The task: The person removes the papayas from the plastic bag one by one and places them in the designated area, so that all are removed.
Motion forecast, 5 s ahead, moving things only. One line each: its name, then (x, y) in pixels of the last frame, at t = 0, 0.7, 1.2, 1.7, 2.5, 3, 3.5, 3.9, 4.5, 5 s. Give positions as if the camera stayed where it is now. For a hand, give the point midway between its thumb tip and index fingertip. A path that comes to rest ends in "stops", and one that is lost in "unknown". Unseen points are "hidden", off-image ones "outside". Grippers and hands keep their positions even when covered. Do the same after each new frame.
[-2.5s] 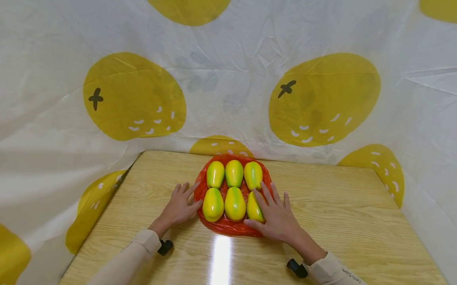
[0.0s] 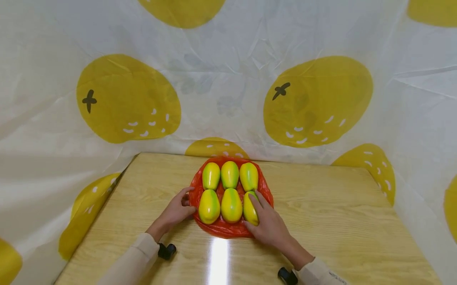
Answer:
yellow-green papaya: (253, 208) (254, 208) (255, 205) (259, 202) (266, 196) (271, 194) (277, 192) (280, 192) (286, 189) (290, 188)
right hand: (251, 208) (253, 208) (256, 205) (259, 202) (267, 196) (272, 195) (279, 194) (282, 192) (289, 190) (292, 189)

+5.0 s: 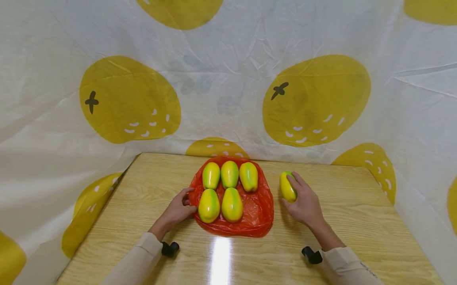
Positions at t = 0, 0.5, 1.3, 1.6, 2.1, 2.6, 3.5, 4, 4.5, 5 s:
yellow-green papaya: (289, 187) (293, 185) (300, 183) (303, 183) (307, 181) (313, 181) (319, 180) (322, 180) (326, 181) (330, 181)
right hand: (292, 188) (296, 187) (302, 185) (305, 185) (310, 183) (315, 183) (321, 182) (325, 182) (329, 182) (334, 183)

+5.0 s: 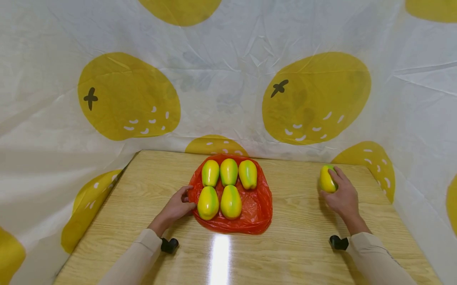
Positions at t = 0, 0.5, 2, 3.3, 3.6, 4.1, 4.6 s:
yellow-green papaya: (329, 179) (333, 180) stops
right hand: (332, 181) (336, 181) (342, 180) (343, 180) (342, 180) (340, 180) (338, 180)

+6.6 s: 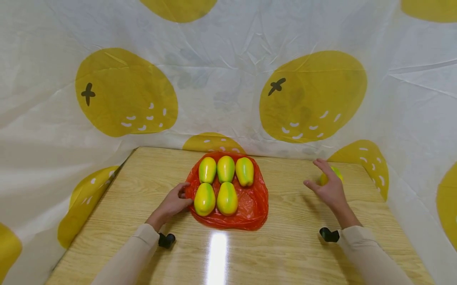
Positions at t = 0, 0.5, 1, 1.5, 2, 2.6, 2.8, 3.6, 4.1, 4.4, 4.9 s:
right hand: (315, 172) (305, 176) (297, 180) (289, 185) (279, 190) (269, 195) (266, 196) (255, 203) (246, 205) (242, 206) (234, 205)

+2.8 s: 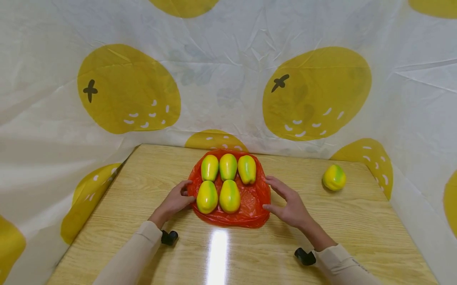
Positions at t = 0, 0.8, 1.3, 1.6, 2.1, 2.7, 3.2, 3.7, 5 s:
right hand: (269, 194) (257, 201) (249, 203) (244, 204) (237, 203) (230, 198) (227, 195) (226, 194) (230, 194)

